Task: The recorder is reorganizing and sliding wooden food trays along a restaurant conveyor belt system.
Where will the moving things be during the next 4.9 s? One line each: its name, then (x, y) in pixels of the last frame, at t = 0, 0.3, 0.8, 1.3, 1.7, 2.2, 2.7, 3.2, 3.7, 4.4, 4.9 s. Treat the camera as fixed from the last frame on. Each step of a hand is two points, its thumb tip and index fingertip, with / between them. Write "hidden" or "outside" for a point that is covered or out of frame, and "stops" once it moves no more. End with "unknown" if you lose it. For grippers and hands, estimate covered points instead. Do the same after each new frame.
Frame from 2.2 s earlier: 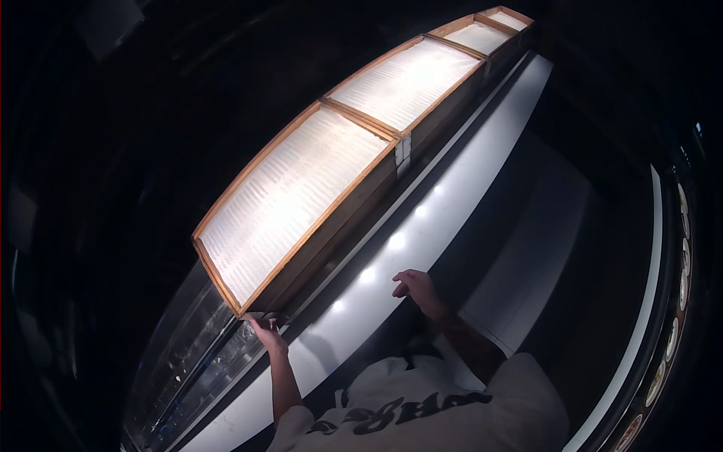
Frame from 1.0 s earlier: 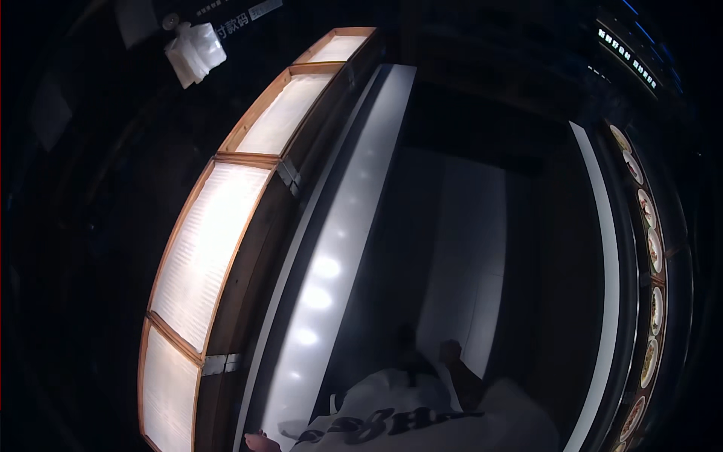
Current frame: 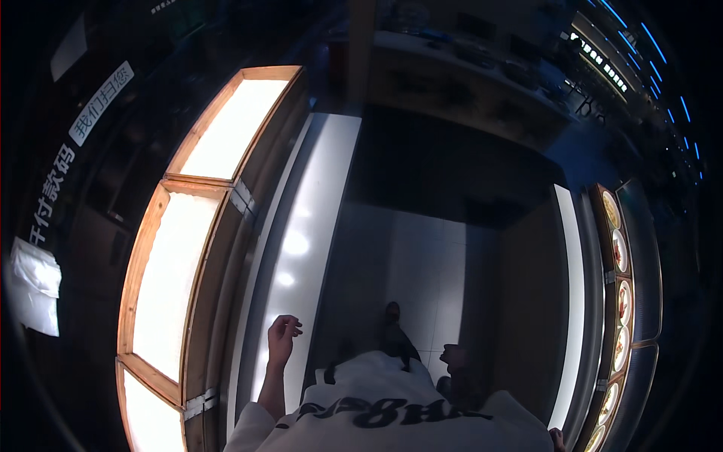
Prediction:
deep wooden steamer tray with white liner: (234, 127) (234, 127) (234, 127) (234, 127) (246, 114) (251, 121) (252, 115) (250, 120) (248, 125) (277, 119) (359, 178)
left hand: (296, 319)/(299, 321) (282, 283)/(282, 284) (253, 227)/(249, 224) (205, 195)/(190, 200) (204, 202)/(188, 204) (195, 215)/(185, 216) (194, 216)/(187, 215) (197, 205)/(187, 211) (195, 212)/(176, 225) (262, 212)/(257, 216) (426, 311)/(433, 326)
right hand: (443, 358)/(447, 356) (437, 295)/(437, 297) (406, 177)/(405, 181) (329, 79)/(327, 84) (271, 82)/(270, 85) (271, 87)/(273, 90) (270, 75)/(270, 78) (278, 84)/(275, 88) (278, 87)/(274, 90) (323, 76)/(311, 75) (327, 90)/(306, 94)

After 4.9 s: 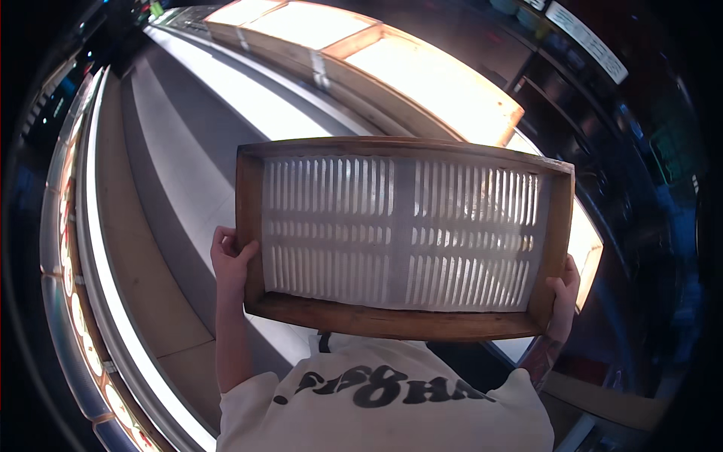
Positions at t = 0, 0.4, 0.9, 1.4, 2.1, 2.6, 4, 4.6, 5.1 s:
deep wooden steamer tray with white liner: (403, 235) (264, 189) (197, 117) (176, 92) (152, 69) (152, 62) (155, 35) (167, 25) (183, 19)
left hand: (254, 242)/(239, 235) (175, 227)/(165, 220) (131, 178)/(123, 174) (131, 145)/(125, 142) (116, 118)/(110, 119) (125, 95)/(121, 95) (139, 51)/(138, 50) (153, 31)/(153, 30) (177, 19)/(178, 18)
right hand: (549, 282)/(551, 254) (432, 187)/(430, 164) (298, 80)/(297, 71) (240, 54)/(241, 48) (194, 36)/(195, 34) (187, 32)/(188, 31) (171, 23)/(173, 21) (180, 21)/(183, 19) (189, 19)/(192, 19)

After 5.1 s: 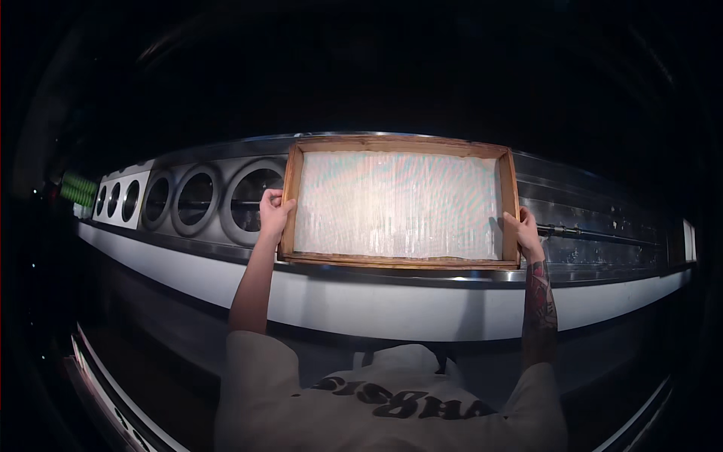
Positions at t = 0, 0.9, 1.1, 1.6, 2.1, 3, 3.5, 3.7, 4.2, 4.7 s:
deep wooden steamer tray with white liner: (398, 203) (407, 208) (418, 209) (444, 202) stops
left hand: (294, 200)/(284, 193) (303, 189)/(290, 183) (296, 179)/(285, 176) (463, 270)/(465, 269) (566, 293)/(566, 294) (627, 287)/(627, 285) (655, 294)/(656, 291) (662, 290)/(663, 287) unknown
right hand: (505, 213)/(509, 209) (505, 210)/(511, 210) (500, 213)/(508, 211) (537, 326)/(537, 321) (578, 365)/(578, 361) (623, 369)/(621, 365) (645, 334)/(643, 332) (652, 329)/(650, 328) (665, 301)/(663, 301) (664, 296)/(662, 297)

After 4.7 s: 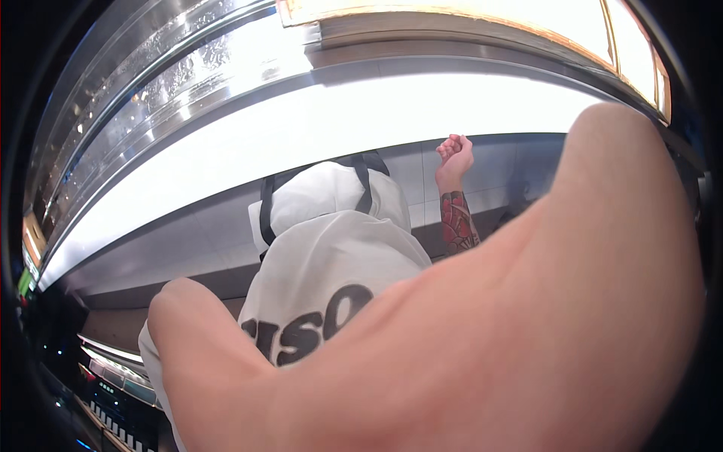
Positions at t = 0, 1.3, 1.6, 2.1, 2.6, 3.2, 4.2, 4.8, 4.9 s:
wooden slatted tray with white mesh liner: (452, 9) outside outside outside outside outside (126, 106) (122, 133) (121, 134)
left hand: (468, 339)/(512, 223) outside outside outside (170, 9)/(164, 1) outside (116, 316)/(111, 292) (128, 324)/(116, 307) (136, 350)/(118, 333)
right hand: (461, 134)/(452, 135) (597, 66)/(605, 79) (606, 74)/(605, 78) (610, 80)/(605, 80) (597, 24)/(585, 18) (602, 6)/(590, 6) unknown

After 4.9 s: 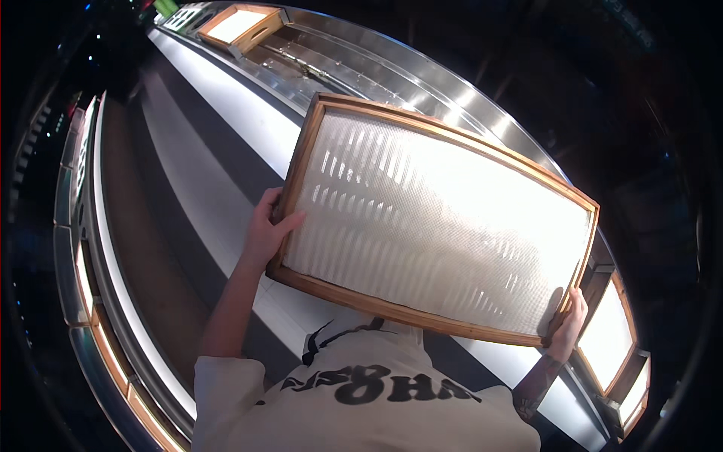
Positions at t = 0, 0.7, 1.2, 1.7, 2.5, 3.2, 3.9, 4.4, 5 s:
wooden slatted tray with white mesh liner: (438, 217) (395, 219) (371, 180) (364, 170) (359, 172) (374, 156) stops
left hand: (300, 215)/(293, 195) (291, 175)/(289, 159) (305, 129)/(308, 119) (296, 119)/(297, 109) (292, 101)/(287, 92) (388, 238)/(398, 230) (472, 368)/(472, 367) (503, 414)/(502, 413) (520, 439)/(519, 439)
right hand: (572, 294)/(571, 288) (487, 314)/(488, 308) (438, 253)/(436, 252) (423, 231)/(422, 232) (418, 224)/(419, 224) (422, 366)/(425, 359) (426, 429)/(430, 425) (444, 445)/(444, 444) outside

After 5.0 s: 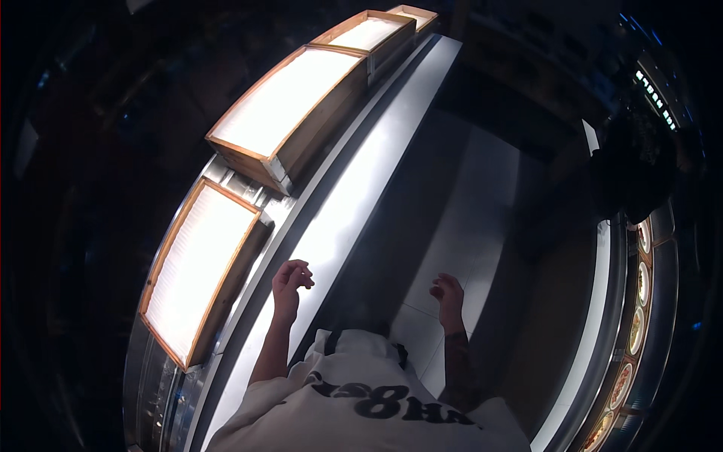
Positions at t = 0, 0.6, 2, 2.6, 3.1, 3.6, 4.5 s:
left hand: (300, 269)/(306, 267) (390, 128)/(393, 128) (339, 233)/(334, 234) (345, 294)/(341, 297) (284, 343)/(277, 344) (215, 379)/(207, 382) (180, 331)/(182, 331)
right hand: (442, 282)/(440, 275) (489, 179)/(487, 176) (391, 136)/(390, 141) (360, 213)/(350, 218) (270, 221)/(257, 210) (249, 192)/(253, 192) (240, 193)/(245, 187)

